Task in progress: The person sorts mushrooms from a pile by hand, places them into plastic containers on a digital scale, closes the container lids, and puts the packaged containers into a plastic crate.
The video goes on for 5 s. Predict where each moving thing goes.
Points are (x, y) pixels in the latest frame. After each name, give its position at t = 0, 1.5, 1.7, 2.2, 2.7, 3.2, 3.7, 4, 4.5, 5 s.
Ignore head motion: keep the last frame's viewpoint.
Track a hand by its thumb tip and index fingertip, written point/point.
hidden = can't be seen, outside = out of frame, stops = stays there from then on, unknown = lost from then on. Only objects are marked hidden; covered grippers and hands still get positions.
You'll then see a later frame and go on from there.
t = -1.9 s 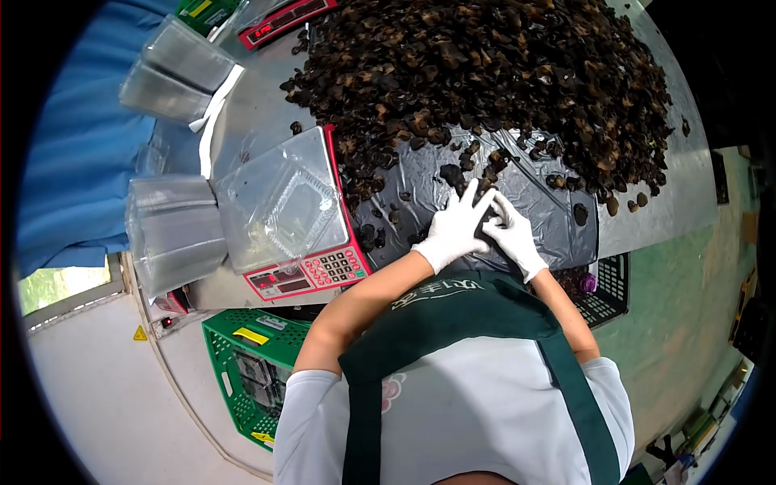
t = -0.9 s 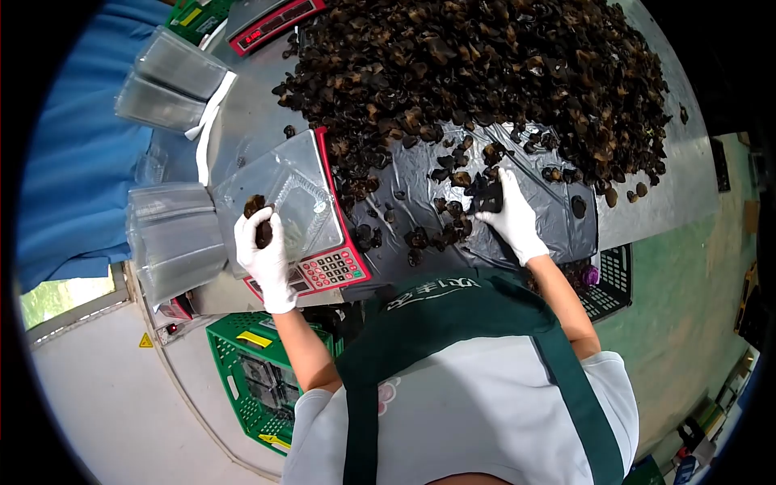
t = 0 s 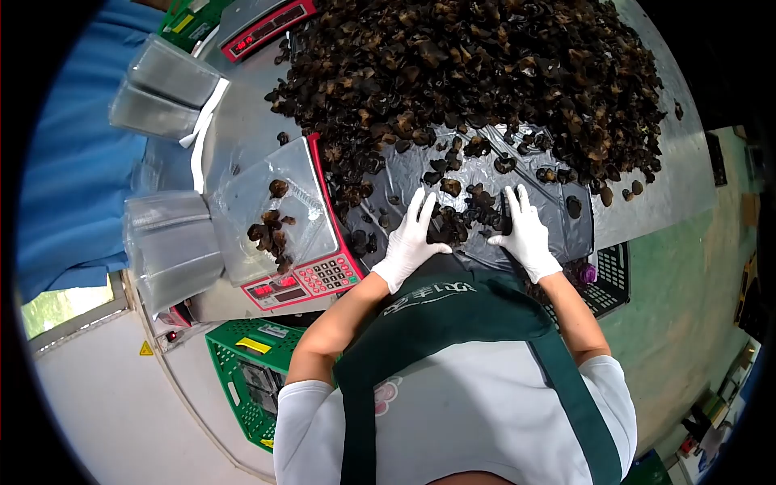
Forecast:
large handful of dark mushrooms: (467, 212) (437, 177) (404, 176) (319, 192) (277, 226) (266, 233) stops
left hand: (445, 251)/(432, 193) (449, 187)/(437, 148) (402, 168)/(408, 148) (295, 205)/(292, 167) (282, 244)/(268, 212) (247, 235)/(241, 218) (221, 262)/(213, 254) (239, 257)/(228, 248) (241, 255)/(226, 247) (286, 270)/(254, 248)
right hand: (494, 246)/(510, 187) (438, 193)/(432, 158) (407, 191)/(392, 143) (488, 216)/(495, 161) (462, 226)/(461, 198) (433, 174)/(434, 166) (361, 184)/(355, 166) (369, 165)/(371, 156) (280, 185)/(268, 157) (407, 150)/(408, 145)

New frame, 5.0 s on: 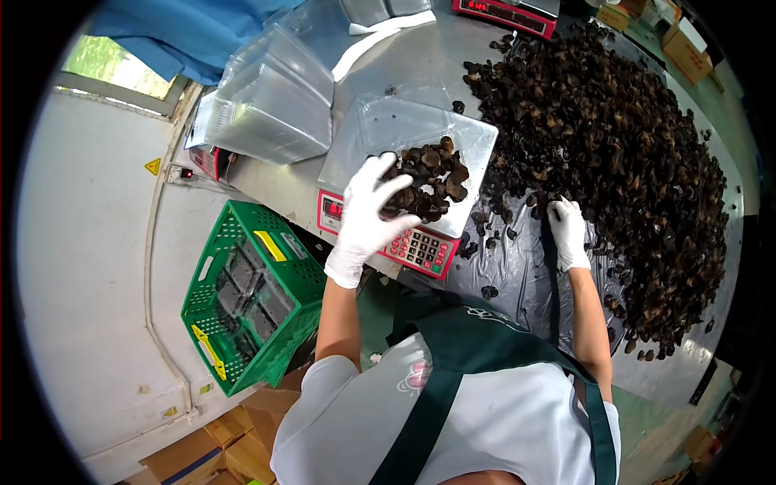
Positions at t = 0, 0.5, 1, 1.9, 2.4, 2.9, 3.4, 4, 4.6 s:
left hand: (413, 221)/(408, 180) (434, 229)/(440, 196) (408, 166)/(403, 149) (336, 149)/(332, 139) (457, 156)/(454, 149) (439, 144)/(441, 135) (396, 156)/(402, 152) (403, 161)/(399, 145) (428, 160)/(403, 135)
right hand: (550, 209)/(553, 206) (527, 183)/(526, 177) (511, 168)/(507, 156) (540, 207)/(543, 198) (537, 206)/(540, 196) (531, 191)/(532, 180) (480, 185)/(485, 155) (570, 339)/(570, 340) (551, 196)/(558, 180)

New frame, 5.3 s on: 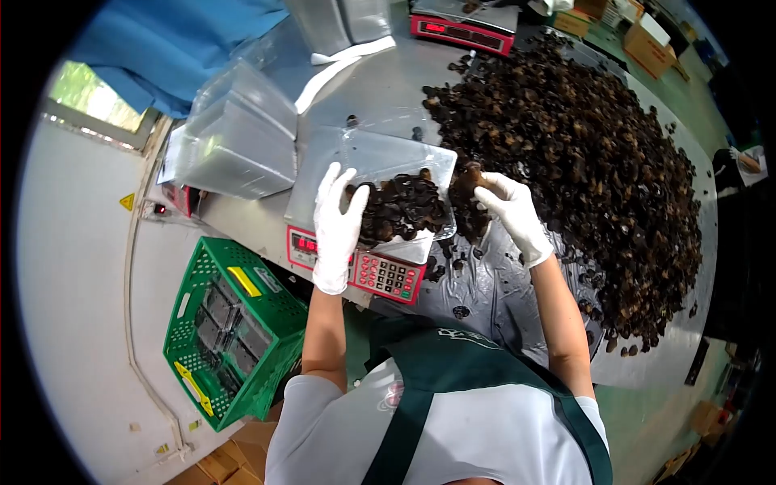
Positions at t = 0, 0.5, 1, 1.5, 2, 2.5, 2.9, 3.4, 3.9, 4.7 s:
clear plastic clamshell container: (398, 188) (392, 184) (392, 184) (392, 185) (398, 206) (393, 202) (389, 198) (399, 205) (403, 211) (279, 311)
large handful of dark mushrooms: (400, 207) (396, 206) (396, 206) (396, 206) (396, 206) (396, 206) (396, 206) (397, 204) (401, 209) (272, 313)
left hand: (360, 189)/(350, 172) (336, 187)/(323, 173) (329, 149)/(322, 140) (322, 131)/(328, 125) (349, 231)/(345, 207) (322, 183)/(323, 162) (319, 176)/(324, 157) (357, 244)/(342, 219) (356, 253)/(352, 245) (241, 301)/(220, 291)
right hand: (476, 192)/(471, 178) (474, 218)/(475, 186) (514, 246)/(518, 230) (513, 243)/(517, 231) (486, 237)/(490, 221) (476, 225)/(482, 215) (419, 192)/(423, 168) (456, 222)/(460, 207) (447, 242)/(451, 239) (299, 274)/(283, 283)

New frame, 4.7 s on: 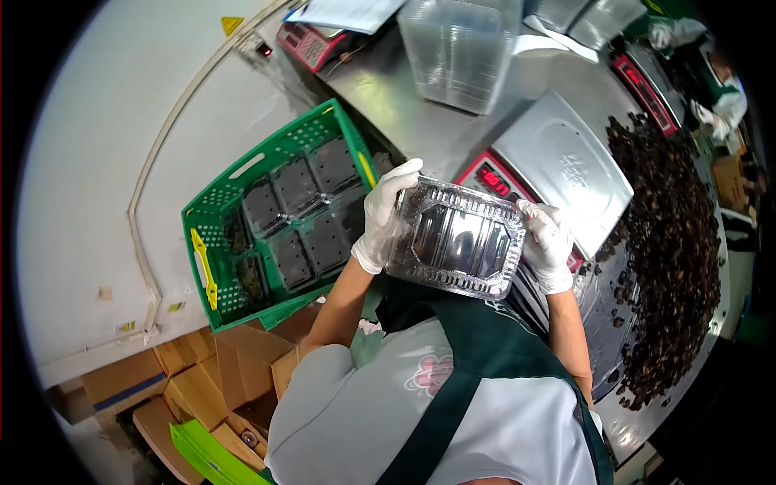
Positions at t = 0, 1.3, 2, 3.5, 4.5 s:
clear plastic clamshell container: (456, 238) (235, 222) hidden hidden hidden
clear plastic clamshell container: hidden hidden (460, 42) (604, 183) (604, 183)
large handful of dark mushrooms: (456, 238) (237, 222) hidden hidden hidden
left hand: (425, 205)/(413, 180) (237, 194)/(230, 198) (421, 27)/(426, 19) (572, 322)/(592, 314) (674, 241)/(680, 226)
right hand: (528, 217)/(526, 219) (442, 237)/(444, 230) (529, 298)/(530, 297) (637, 346)/(639, 344) (707, 286)/(714, 288)

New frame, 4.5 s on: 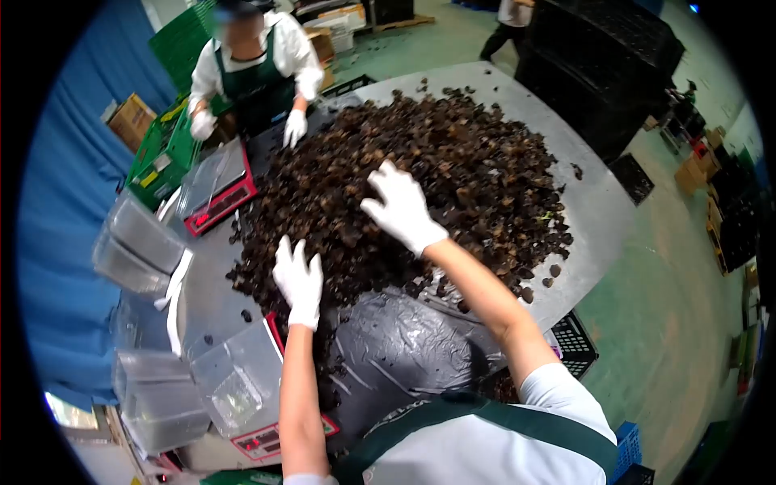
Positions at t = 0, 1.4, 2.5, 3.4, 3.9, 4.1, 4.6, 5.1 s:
left hand: (317, 257)/(302, 243) (368, 310)/(344, 274) (389, 360)/(376, 334) (365, 369)/(356, 359) (351, 377)/(342, 367) (361, 374)/(353, 364) (374, 387)/(355, 364) (387, 409)/(364, 374)
right hand: (368, 203)/(375, 182) (400, 230)/(401, 201) (419, 342)/(422, 315) (407, 302)/(403, 287) (444, 301)/(445, 294) (470, 308)/(471, 306) (530, 337)/(529, 328) (422, 380)/(419, 349)

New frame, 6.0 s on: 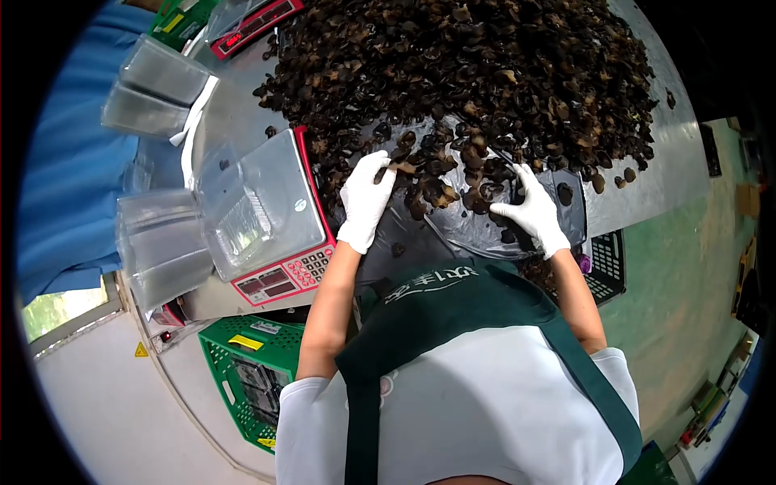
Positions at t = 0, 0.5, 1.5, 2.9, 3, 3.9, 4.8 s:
handful of brown and black mushrooms: hidden (453, 158) (461, 153) (239, 225) (240, 220) (251, 213) (251, 213)
small bunch of dark mushrooms: hidden hidden hidden (446, 188) (446, 188) (472, 184) (442, 134)
left hand: (395, 173)/(386, 156) (429, 206)/(418, 139) (435, 166)/(435, 147) (245, 228)/(223, 200) (247, 222)/(216, 194) (471, 215)/(474, 173) (431, 152)/(429, 118)
right hand: (494, 205)/(518, 163) (489, 190)/(499, 127) (491, 177)/(489, 135) (250, 223)/(234, 199) (253, 218)/(238, 192) (588, 242)/(597, 232) (447, 145)/(446, 111)

